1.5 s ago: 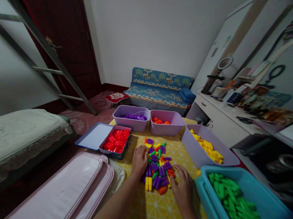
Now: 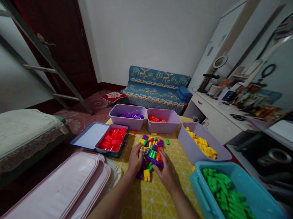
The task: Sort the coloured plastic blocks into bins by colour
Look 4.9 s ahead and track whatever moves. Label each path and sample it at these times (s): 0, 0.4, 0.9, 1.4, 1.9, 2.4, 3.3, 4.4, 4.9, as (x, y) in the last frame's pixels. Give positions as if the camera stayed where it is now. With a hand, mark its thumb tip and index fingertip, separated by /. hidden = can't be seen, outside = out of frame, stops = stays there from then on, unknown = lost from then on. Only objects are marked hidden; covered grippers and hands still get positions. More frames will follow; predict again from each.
left hand: (142, 149)/(144, 145) (143, 150)/(145, 146) (143, 150)/(145, 146) (143, 150)/(145, 146) (143, 150)/(145, 146) (144, 150)/(146, 147) (141, 136)/(141, 132) (155, 141)/(158, 135) (154, 144)/(158, 143)
right hand: (156, 163)/(160, 150) (162, 152)/(164, 146) (165, 150)/(163, 148) (165, 152)/(163, 149) (163, 150)/(162, 147) (169, 146)/(168, 142) (169, 154)/(171, 148) stops

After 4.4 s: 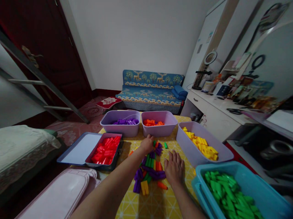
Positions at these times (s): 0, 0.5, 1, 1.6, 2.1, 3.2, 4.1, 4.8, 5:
yellow plastic block: hidden (152, 149) (162, 141) (175, 130) hidden hidden hidden hidden hidden
bunch of green blocks: hidden hidden hidden hidden (151, 163) (144, 151) (144, 155) (144, 153) (143, 152)
left hand: (152, 147)/(155, 140) (151, 150)/(155, 149) unknown

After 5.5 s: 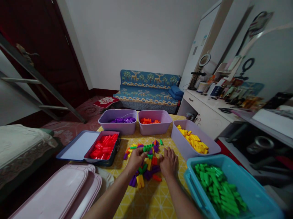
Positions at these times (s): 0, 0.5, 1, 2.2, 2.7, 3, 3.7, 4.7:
bunch of yellow blocks: hidden hidden (132, 154) (136, 147) (137, 149) (137, 150) (178, 128) hidden
left hand: (150, 153)/(150, 154) (199, 161)/(197, 148) (127, 158)/(127, 150) (134, 151)/(135, 148) (136, 153)/(138, 151) (136, 154)/(138, 150) (136, 154)/(138, 154) (135, 154)/(138, 153)
right hand: (163, 155)/(165, 149) (165, 156)/(163, 156) (163, 155)/(165, 149) (163, 155)/(165, 149) (163, 155)/(165, 149) (159, 153)/(157, 148) (174, 129)/(172, 131) (151, 142)/(150, 143)

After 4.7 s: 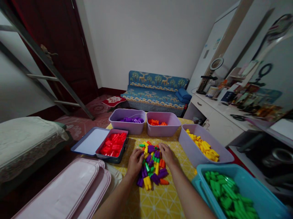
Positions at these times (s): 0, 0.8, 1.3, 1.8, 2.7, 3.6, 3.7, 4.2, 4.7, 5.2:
purple plastic block: hidden (149, 149) (150, 148) (134, 119) hidden hidden hidden hidden hidden hidden
yellow plastic block: hidden hidden hidden hidden hidden (147, 146) (146, 146) (154, 145) (158, 141) (192, 127)
left hand: (143, 154)/(146, 154) (145, 154)/(148, 149) (149, 146)/(153, 144) (136, 117)/(135, 115) (152, 174)/(151, 157) (145, 148)/(150, 144) (145, 148)/(149, 145) (155, 142)/(155, 141) (160, 142)/(159, 140) (169, 130)/(169, 123)
right hand: (159, 144)/(157, 144) (169, 157)/(171, 150) stops

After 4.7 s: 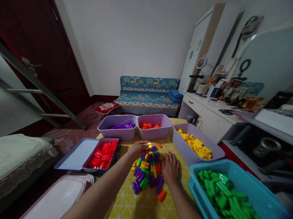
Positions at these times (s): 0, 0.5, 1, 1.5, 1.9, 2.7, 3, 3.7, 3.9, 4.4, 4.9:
yellow plastic block: (149, 145) (181, 127) hidden hidden hidden hidden hidden hidden hidden hidden hidden
bunch of orange blocks: hidden hidden hidden (142, 149) (142, 149) hidden hidden (151, 152) (148, 154) (147, 154) (141, 157)
left hand: (152, 146)/(151, 144) (159, 133)/(159, 126) (129, 163)/(132, 155) (131, 162)/(133, 153) (132, 161)/(134, 153) (135, 162)/(138, 155) stops
right hand: (165, 161)/(166, 154) (165, 161)/(166, 154) (164, 161)/(166, 154) (165, 160)/(165, 155) (145, 151)/(142, 145) (147, 151)/(147, 153) (158, 148)/(156, 143) (150, 153)/(150, 153) (150, 155)/(149, 153) (148, 155)/(147, 153) (144, 154)/(143, 156)

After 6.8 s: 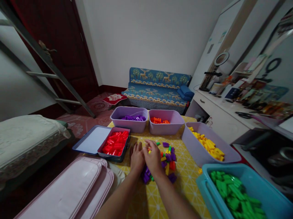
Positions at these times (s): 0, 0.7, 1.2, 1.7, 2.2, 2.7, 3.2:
purple plastic block: hidden hidden hidden (153, 155) (155, 154) (142, 121) hidden
left hand: (144, 153)/(147, 148) (143, 154)/(147, 148) (142, 155)/(147, 147) (141, 151)/(144, 145) (154, 154)/(159, 151) (141, 121)/(141, 118) (145, 139)/(145, 134)
right hand: (145, 147)/(145, 141) (166, 155)/(165, 152) (164, 157)/(163, 151) (176, 156)/(173, 150) stops

